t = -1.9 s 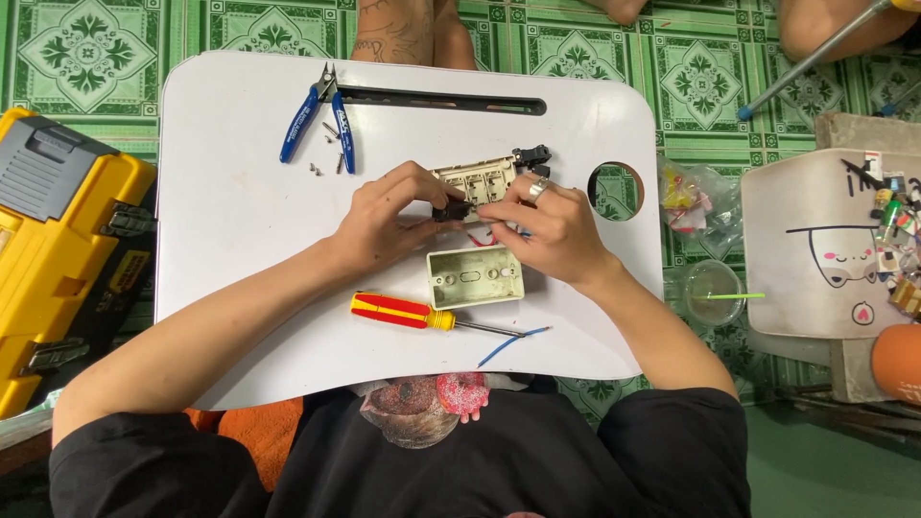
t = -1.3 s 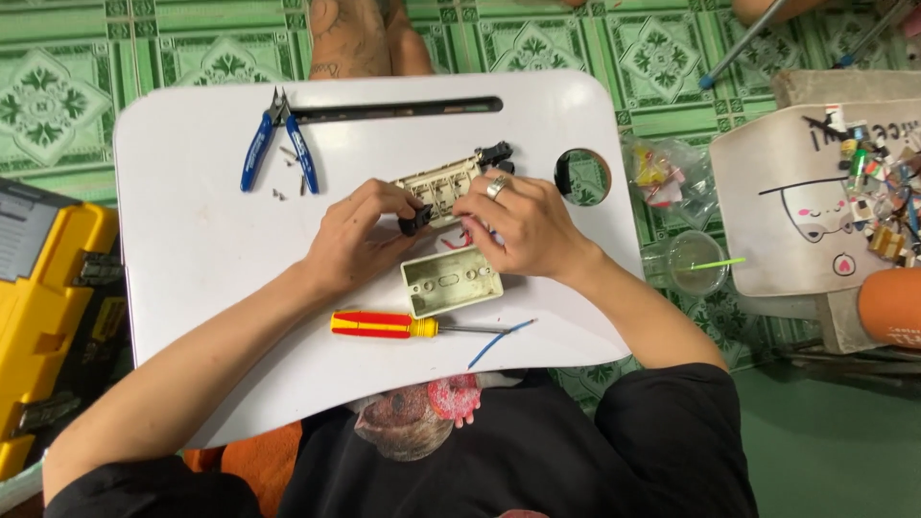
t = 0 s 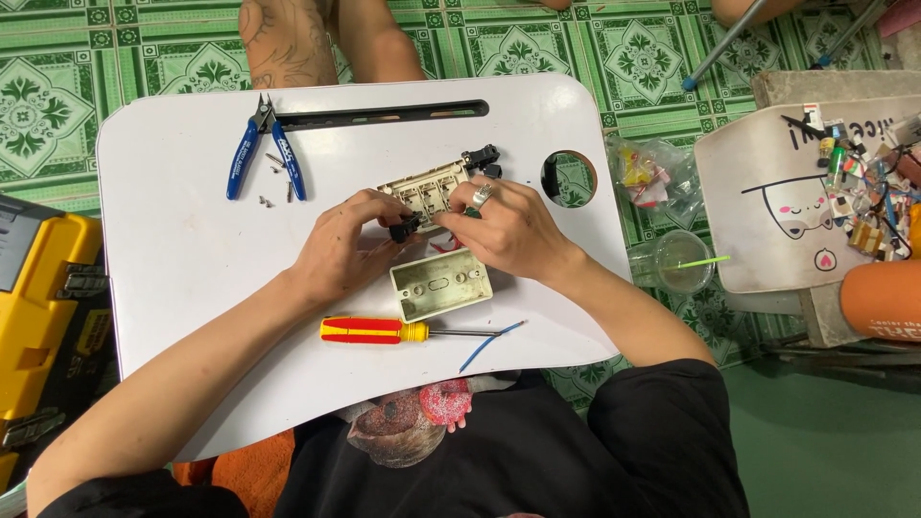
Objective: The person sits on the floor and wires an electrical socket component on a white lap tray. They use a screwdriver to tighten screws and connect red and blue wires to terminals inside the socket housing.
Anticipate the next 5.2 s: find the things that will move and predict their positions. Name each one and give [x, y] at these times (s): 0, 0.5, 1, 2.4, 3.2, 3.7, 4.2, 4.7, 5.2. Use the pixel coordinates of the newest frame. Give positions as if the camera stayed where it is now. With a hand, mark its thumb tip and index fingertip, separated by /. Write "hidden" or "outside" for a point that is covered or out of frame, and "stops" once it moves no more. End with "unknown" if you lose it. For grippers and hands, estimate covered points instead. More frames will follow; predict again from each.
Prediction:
black plastic terminal cover: [404, 227] [406, 230] [404, 233] [401, 235] [421, 223] [432, 209] [433, 208] [441, 198] [447, 187]
small green screwdriver: [469, 213] [470, 213] [443, 230] hidden [454, 232] [477, 222] [479, 222] [492, 215] [505, 214]
left hand: [409, 231]/[397, 212] [407, 237]/[402, 215] [406, 241]/[403, 216] [401, 239]/[403, 223] [410, 221]/[424, 219] [417, 232]/[411, 163] [417, 248]/[408, 162] [421, 243]/[401, 167] [416, 231]/[394, 185]
right hand: [449, 210]/[449, 225] [446, 209]/[451, 225] [446, 208]/[443, 220] [438, 211]/[436, 220] [440, 211]/[440, 212] [461, 201]/[462, 207] [463, 198]/[463, 207] [472, 193]/[471, 197] [478, 182]/[473, 190]

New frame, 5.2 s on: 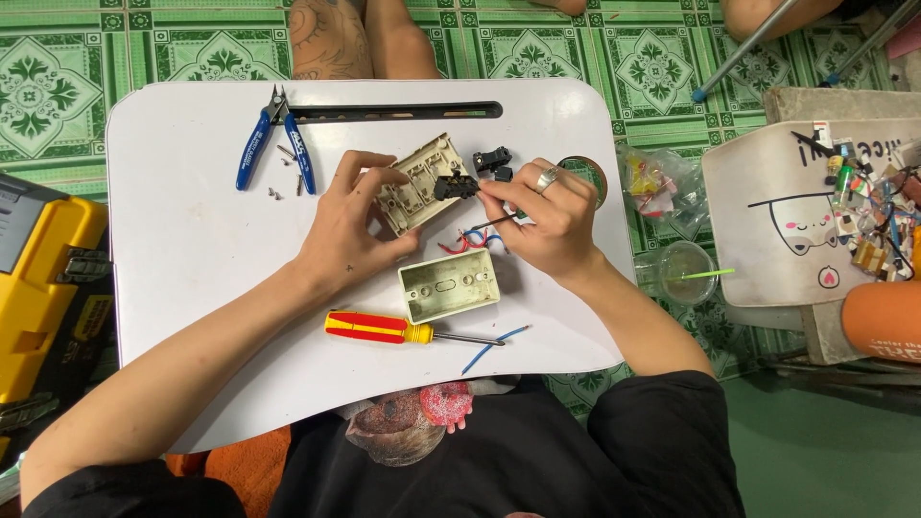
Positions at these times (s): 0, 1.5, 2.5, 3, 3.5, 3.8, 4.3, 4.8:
cream socket faceplate: [419, 184] [382, 146] [410, 184] [415, 186] [413, 187] [405, 182] [409, 189] [402, 182]
black plastic terminal cover: [455, 187] [449, 184] [410, 221] [410, 218] [412, 212] [402, 210] [400, 214] [394, 210]
small green screwdriver: [512, 217] [510, 216] [472, 234] [472, 227] [476, 216] [503, 186] stops
left hand: [421, 230]/[401, 183] [399, 199]/[384, 160] [431, 235]/[410, 173] [425, 229]/[414, 180] [420, 219]/[417, 182] [413, 216]/[400, 180] [407, 216]/[400, 184] [403, 211]/[395, 177]
right hand: [486, 184]/[481, 191] [478, 182]/[476, 187] [438, 207]/[431, 211] [436, 205]/[432, 208] [437, 200]/[437, 203] [477, 178]/[468, 173] [472, 177]/[460, 180] [475, 170]/[467, 172]

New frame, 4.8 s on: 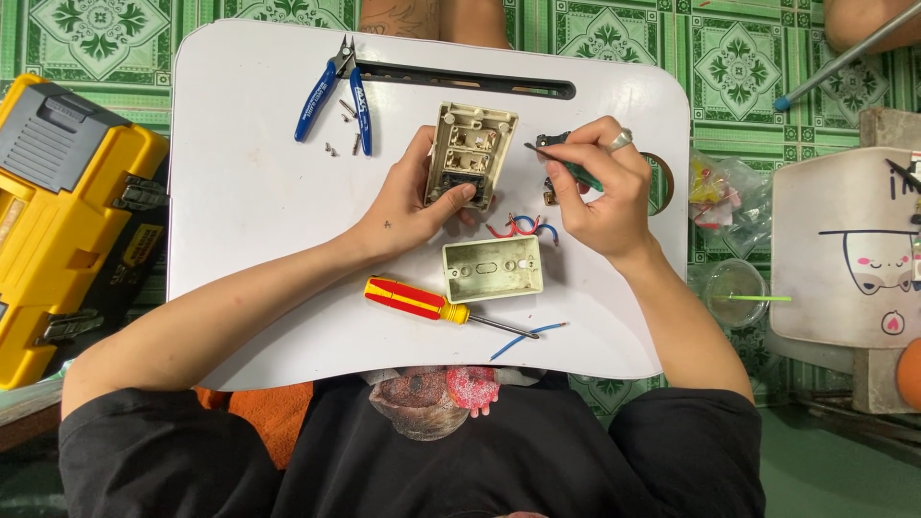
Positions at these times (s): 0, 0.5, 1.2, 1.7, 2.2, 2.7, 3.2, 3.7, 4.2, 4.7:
small green screwdriver: [576, 171] [591, 168] [589, 168] [589, 177] [587, 184] [540, 205] [528, 224] [515, 230] stops
yellow and red screwdriver: [443, 309] [443, 309] [443, 309] [443, 309] [443, 309] [443, 309] [443, 309] [443, 309] [446, 313] [459, 342]
left hand: [470, 187]/[467, 149] [470, 188]/[468, 141] [467, 186]/[466, 128] [476, 193]/[468, 130] [472, 191]/[465, 131] [464, 179]/[449, 119] [464, 172]/[446, 115] [462, 181]/[446, 125] stops
right hand: [554, 153]/[545, 154] [575, 155]/[554, 168] [571, 153]/[550, 161] [563, 155]/[548, 155] [551, 159]/[551, 164] [515, 198]/[520, 200] [490, 214]/[488, 220] [452, 337]/[458, 325] [461, 330]/[481, 330] [485, 344]/[487, 340]

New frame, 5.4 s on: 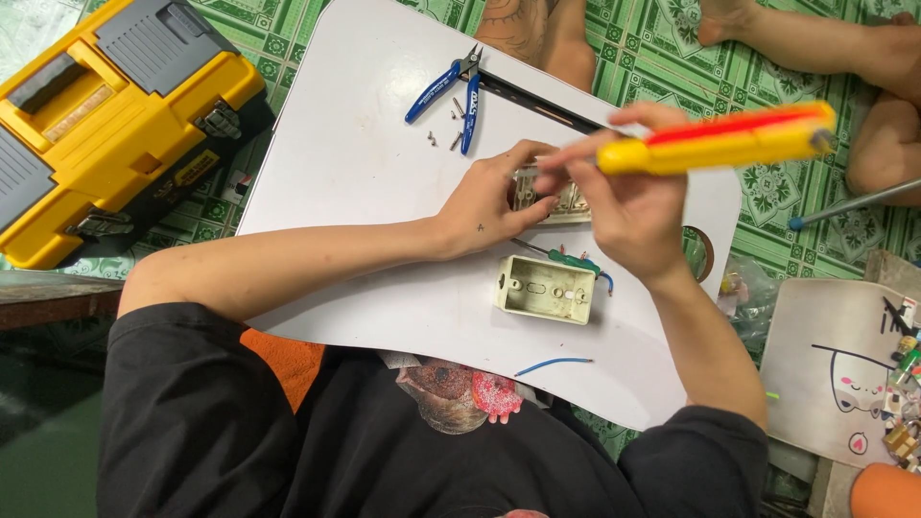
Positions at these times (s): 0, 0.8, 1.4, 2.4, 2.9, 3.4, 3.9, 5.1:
cream socket faceplate: [553, 199] [550, 226] [559, 213] [572, 209] stops
yellow and red screwdriver: [662, 151] [480, 82] [668, 99] [701, 189] [726, 185] [713, 189] [675, 211] [657, 223]
left hand: [552, 202]/[554, 160] [539, 203]/[534, 191] [548, 202]/[547, 177] [571, 222]/[580, 193] [411, 129]/[438, 148] [485, 156]/[495, 145] [551, 211]/[550, 210] [554, 221]/[557, 213]
right hand: [568, 162]/[611, 131] [444, 117]/[454, 96] [572, 116]/[614, 92] [630, 198]/[663, 182] [660, 184]/[693, 176] [648, 185]/[682, 176] [605, 210]/[644, 195] [596, 221]/[615, 196]

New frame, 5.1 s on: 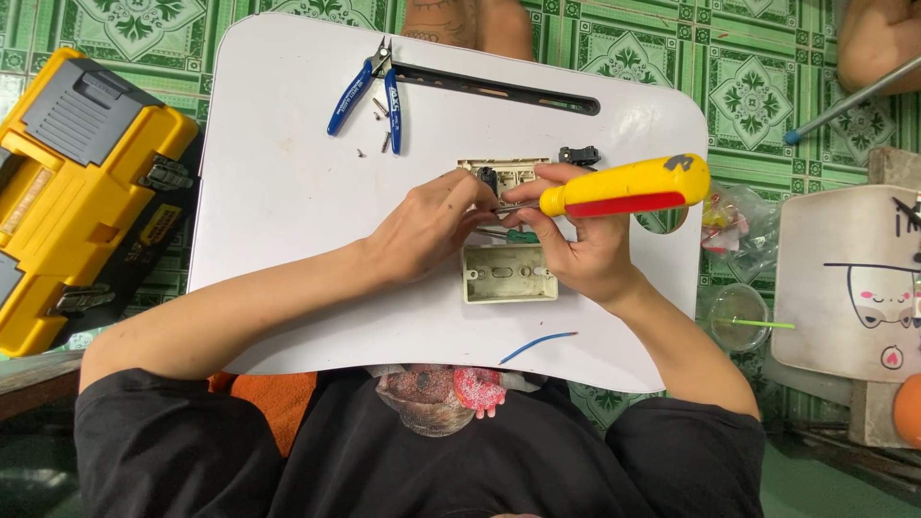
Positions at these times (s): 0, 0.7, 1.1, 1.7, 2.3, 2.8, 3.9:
yellow and red screwdriver: [590, 196] [573, 157] [550, 161] [546, 162] [546, 154] [531, 163] [545, 173]
left hand: [491, 215]/[488, 207] [487, 211]/[498, 179] [488, 212]/[495, 196] stops
right hand: [523, 210]/[534, 181] [526, 186]/[527, 162] [509, 190]/[510, 180] [502, 194]/[503, 182] [510, 188]/[503, 176] [507, 192]/[506, 192] [499, 200]/[506, 187]

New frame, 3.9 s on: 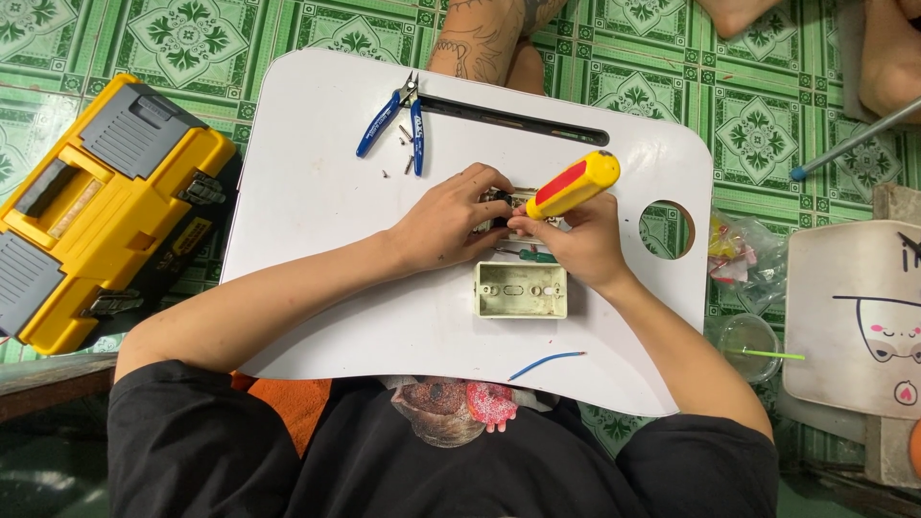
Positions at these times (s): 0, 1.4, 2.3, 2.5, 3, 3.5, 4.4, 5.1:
yellow and red screwdriver: [555, 197] [560, 192] [567, 195] [569, 200] [572, 204] [562, 221] [560, 213] [560, 199]
right hand: [512, 221]/[519, 209] [515, 217]/[519, 207] [542, 215]/[568, 164] [539, 218]/[552, 178] [541, 229]/[543, 192] [531, 241]/[541, 207] [528, 234]/[537, 202] [531, 228]/[531, 203]

